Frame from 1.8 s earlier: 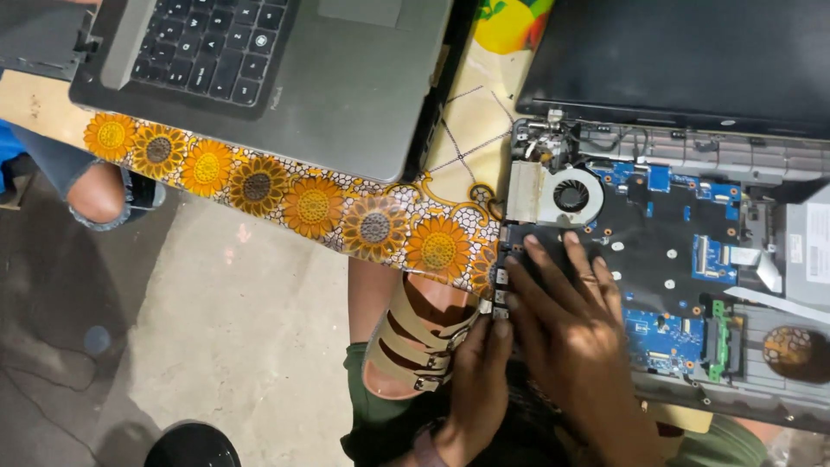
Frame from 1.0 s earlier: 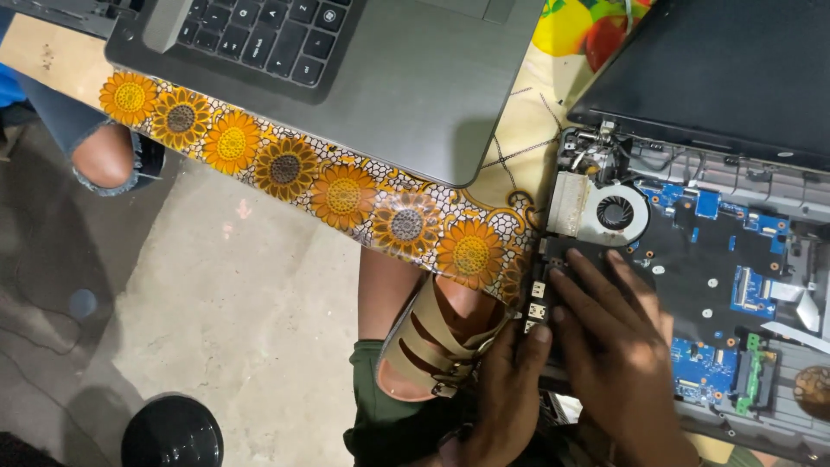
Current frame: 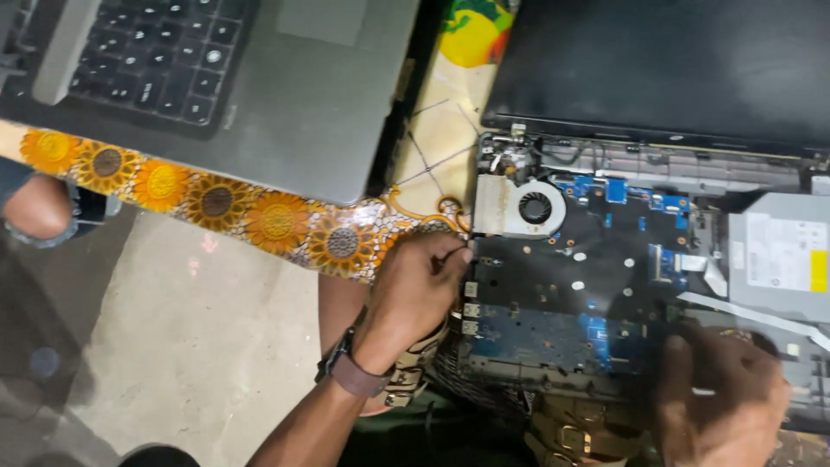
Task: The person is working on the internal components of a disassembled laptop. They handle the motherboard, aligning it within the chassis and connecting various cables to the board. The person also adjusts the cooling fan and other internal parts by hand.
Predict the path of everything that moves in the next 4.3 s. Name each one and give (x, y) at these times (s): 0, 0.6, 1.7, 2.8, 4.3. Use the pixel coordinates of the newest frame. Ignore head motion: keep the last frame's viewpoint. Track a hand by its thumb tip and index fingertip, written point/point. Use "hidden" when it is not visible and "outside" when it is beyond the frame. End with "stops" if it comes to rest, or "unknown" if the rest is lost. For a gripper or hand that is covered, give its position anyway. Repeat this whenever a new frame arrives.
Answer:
left hand: (467, 251)/(453, 279) (476, 250)/(466, 272) (485, 241)/(454, 264) (623, 373)/(671, 359) (609, 348)/(616, 340)
right hand: (676, 345)/(676, 329) (677, 386)/(706, 362) (666, 386)/(672, 365) (706, 391)/(733, 352) (698, 359)/(704, 330)

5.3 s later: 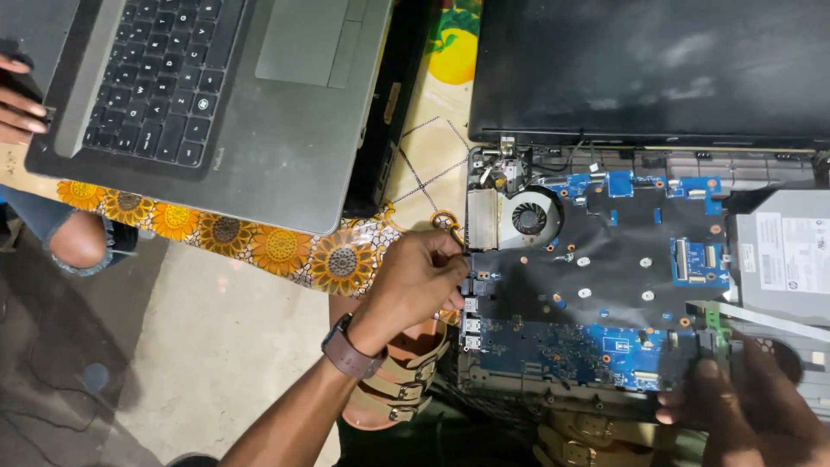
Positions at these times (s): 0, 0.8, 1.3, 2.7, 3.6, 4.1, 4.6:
left hand: (466, 262)/(457, 278) (465, 266)/(460, 273) (471, 269)/(464, 268) (479, 340)/(458, 268) (482, 343)/(459, 263) (465, 342)/(457, 259) (482, 339)/(459, 261)
right hand: (707, 368)/(739, 333) (692, 369)/(708, 324) (685, 366)/(694, 317) (686, 375)/(708, 326) (667, 389)/(703, 343) (659, 368)/(708, 341) (677, 367)/(716, 349)

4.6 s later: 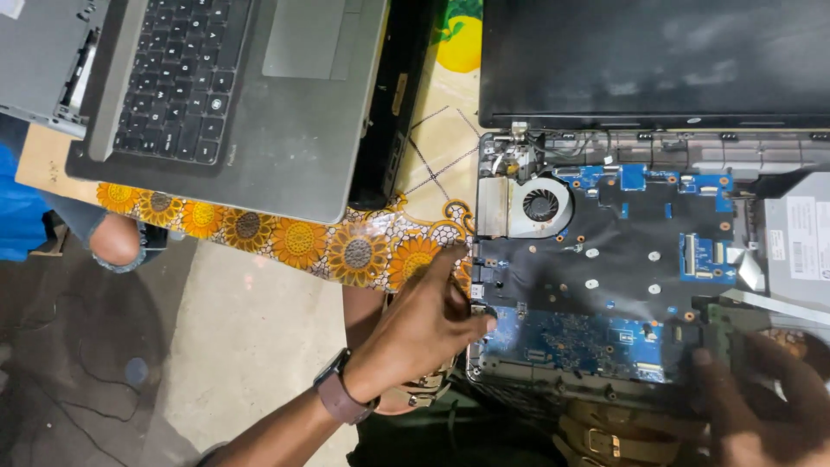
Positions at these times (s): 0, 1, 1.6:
left hand: (494, 326)/(469, 250) (468, 257)/(464, 266) (464, 284)/(461, 310)
right hand: (698, 353)/(741, 335) (689, 365)/(706, 319) (698, 347)/(722, 320)

